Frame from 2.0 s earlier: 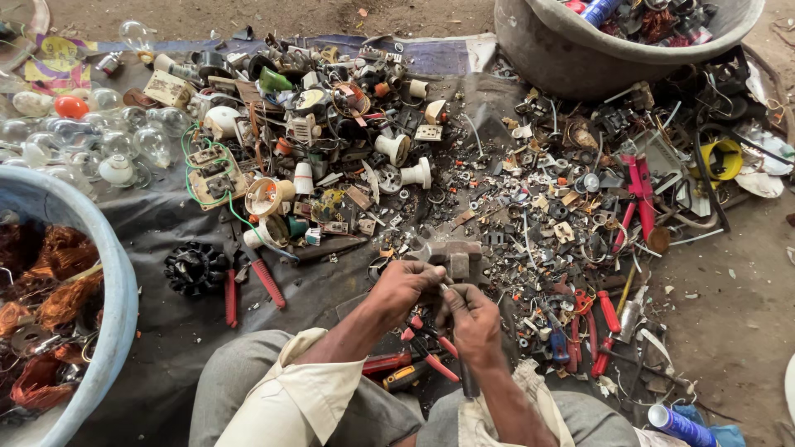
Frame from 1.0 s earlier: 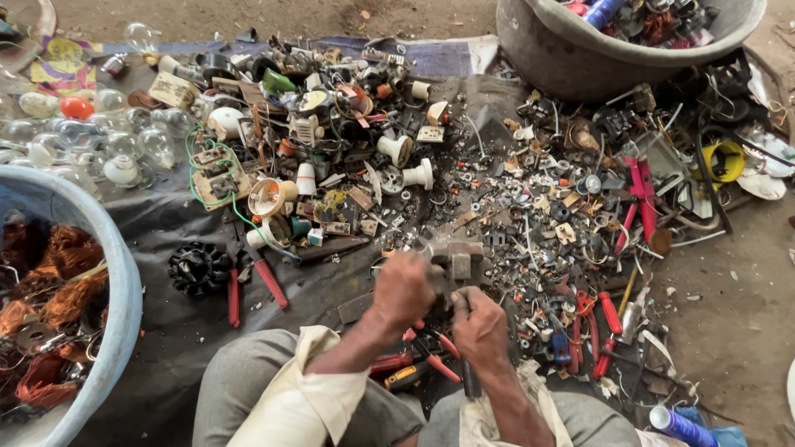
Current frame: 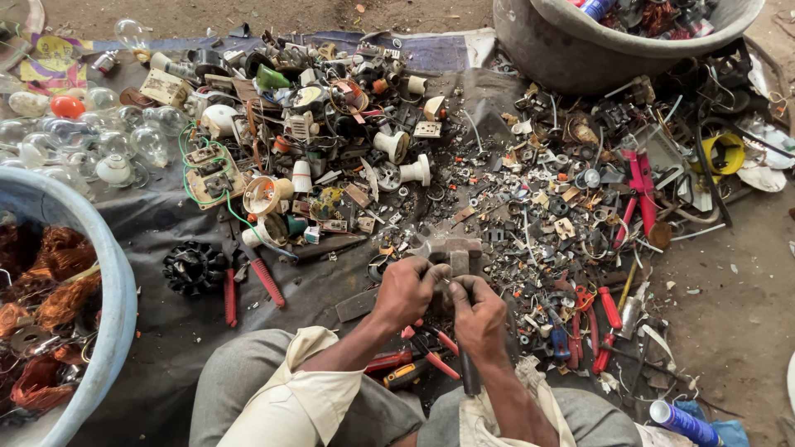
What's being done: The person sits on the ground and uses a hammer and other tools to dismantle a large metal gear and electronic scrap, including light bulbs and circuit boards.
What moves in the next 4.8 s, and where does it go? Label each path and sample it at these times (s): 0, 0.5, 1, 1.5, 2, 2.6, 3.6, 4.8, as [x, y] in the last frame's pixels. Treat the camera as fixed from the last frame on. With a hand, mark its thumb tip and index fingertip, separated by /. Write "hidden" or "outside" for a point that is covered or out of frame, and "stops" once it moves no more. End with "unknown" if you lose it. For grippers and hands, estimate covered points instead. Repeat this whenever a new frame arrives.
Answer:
metal hammer: [461, 272] [461, 272] [461, 272] [461, 272] [461, 272] [461, 272] [461, 272] [475, 283]
red-handled pliers: [422, 338] [409, 323] [425, 313] [414, 317] [419, 307] [412, 304] [430, 306] [398, 331]
small metal scrap component: [446, 281] [412, 240] [391, 231] [389, 247] [389, 236] [387, 234] [393, 235] [424, 251]
left hand: [445, 268]/[440, 281] [405, 226]/[401, 236] [382, 214]/[371, 218] [392, 231]/[380, 231] [388, 216]/[399, 232] [383, 214]/[394, 221] [391, 226]/[394, 231] [417, 245]/[416, 243]
right hand: [453, 285]/[452, 283] [429, 339]/[431, 321] [421, 351]/[411, 322] [423, 352]/[414, 338] [414, 341]/[412, 334] [416, 341]/[420, 327] [432, 341]/[429, 305] [468, 300]/[469, 301]

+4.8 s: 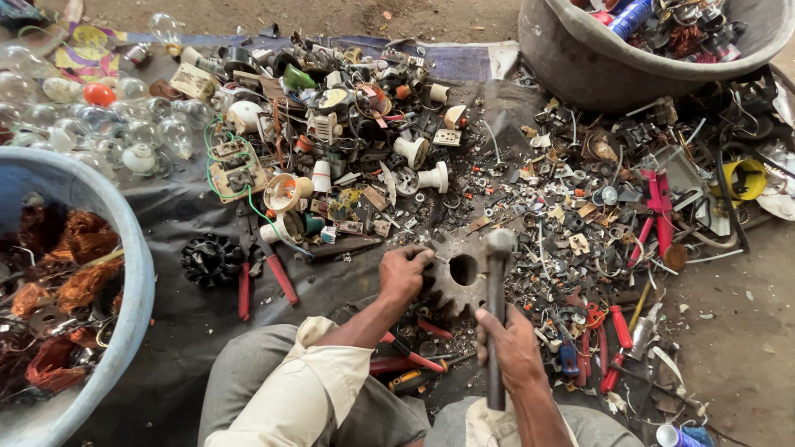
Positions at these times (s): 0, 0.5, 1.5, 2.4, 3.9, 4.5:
metal hammer: [496, 292] [465, 290] [460, 285] [495, 275] [476, 273] [483, 280]
right hand: [479, 310]/[479, 311] [449, 306]/[449, 316] [448, 302]/[455, 315] [485, 307]/[484, 309] [474, 296]/[478, 304] [484, 298]/[472, 311]

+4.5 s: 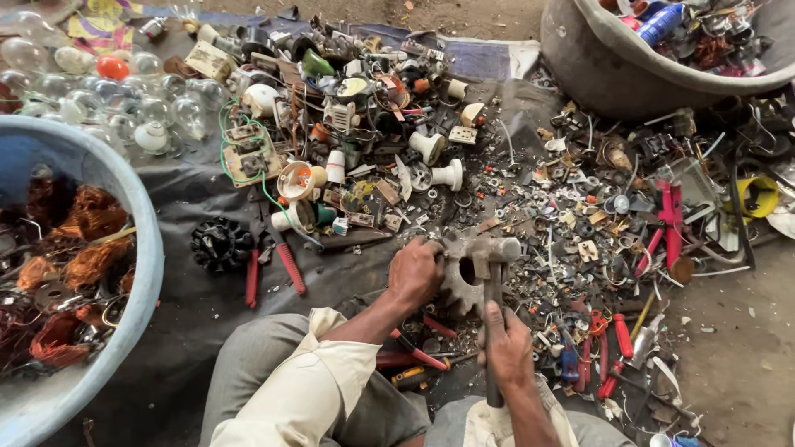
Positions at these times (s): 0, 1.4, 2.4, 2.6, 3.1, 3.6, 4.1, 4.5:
metal hammer: [492, 286] [492, 283] [485, 287] [485, 283] [477, 289] [481, 309] [495, 302] [495, 302]
small metal scrap component: [443, 250] [447, 253] [447, 254] [448, 254] [445, 253] [465, 269] [471, 286] [476, 294]
left hand: [442, 258]/[442, 250] [442, 262]/[439, 255] [443, 260]/[437, 259] [445, 258]/[437, 259] [443, 262]/[436, 259] [452, 279]/[456, 263] [468, 286]/[474, 284] [466, 298]/[478, 288]
right hand: [492, 304]/[477, 316] [488, 304]/[481, 318] [483, 307]/[474, 320] [482, 306]/[475, 309] [480, 305]/[469, 319] [492, 302]/[517, 283] [477, 298]/[475, 290] [486, 295]/[477, 291]

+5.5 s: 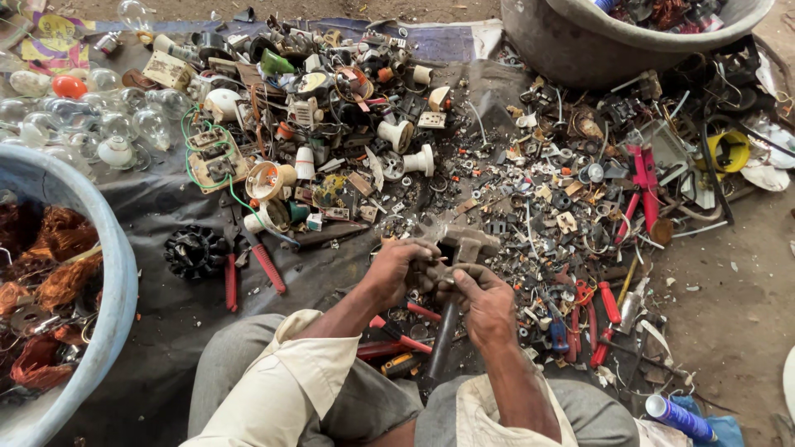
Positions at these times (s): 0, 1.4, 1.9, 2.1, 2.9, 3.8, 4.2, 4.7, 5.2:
metal hammer: [462, 268] [462, 268] [462, 268] [462, 268] [462, 268] [462, 268] [462, 268] [475, 280] [476, 259]
small metal scrap component: [442, 263] [426, 285] [410, 273] [414, 276] [450, 305] [446, 280] [444, 286] [416, 244] [419, 247]
left hand: [426, 252]/[435, 250] [413, 287]/[419, 274] [398, 283]/[404, 259] [405, 283]/[405, 251] [437, 299]/[447, 296] [429, 295]/[439, 285] [435, 288]/[438, 288] [409, 254]/[403, 234] [420, 251]/[403, 242]
right hand: [459, 271]/[455, 268] [474, 299]/[475, 284] [459, 311]/[464, 281] [393, 286]/[395, 255] [460, 312]/[459, 302] [453, 282]/[447, 283] [454, 284]/[451, 278] [464, 290]/[461, 291] [478, 297]/[491, 267]

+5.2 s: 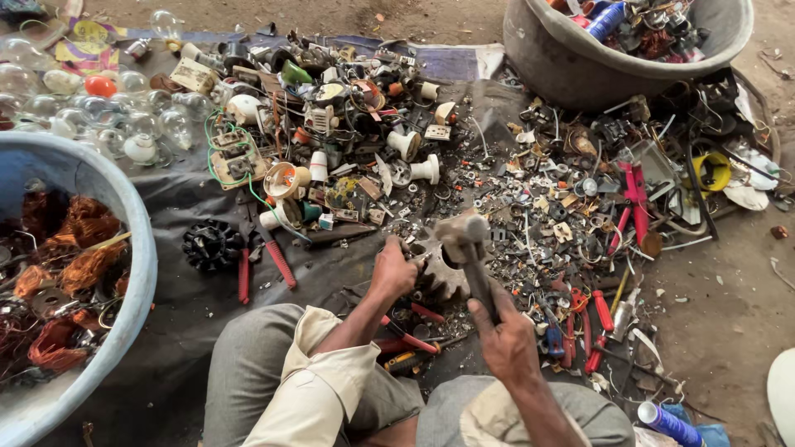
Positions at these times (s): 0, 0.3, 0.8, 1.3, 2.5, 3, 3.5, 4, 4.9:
metal hammer: [473, 267] [465, 271] [466, 264] [479, 258] [451, 269] [475, 267] [466, 273] [475, 272] [456, 269]

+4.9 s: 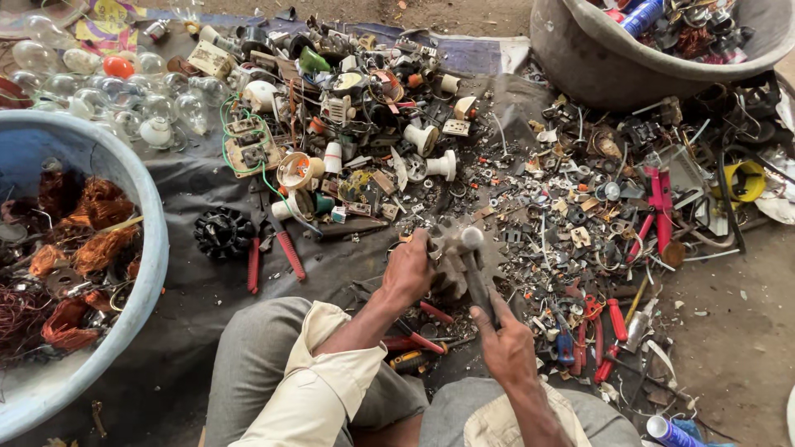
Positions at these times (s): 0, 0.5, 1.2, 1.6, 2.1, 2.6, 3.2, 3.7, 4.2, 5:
metal hammer: [473, 273] [481, 276] [471, 274] [471, 276] [478, 270] [489, 271] [508, 266] [499, 267] [491, 271] [483, 280]
right hand: [474, 310]/[489, 287] [480, 311]/[495, 280] [474, 309]/[491, 288] [474, 310]/[492, 289] [478, 301]/[493, 281] [488, 311]/[498, 286] [502, 311]/[518, 281] [492, 309]/[506, 281] [486, 313]/[497, 283] [483, 306]/[477, 302]

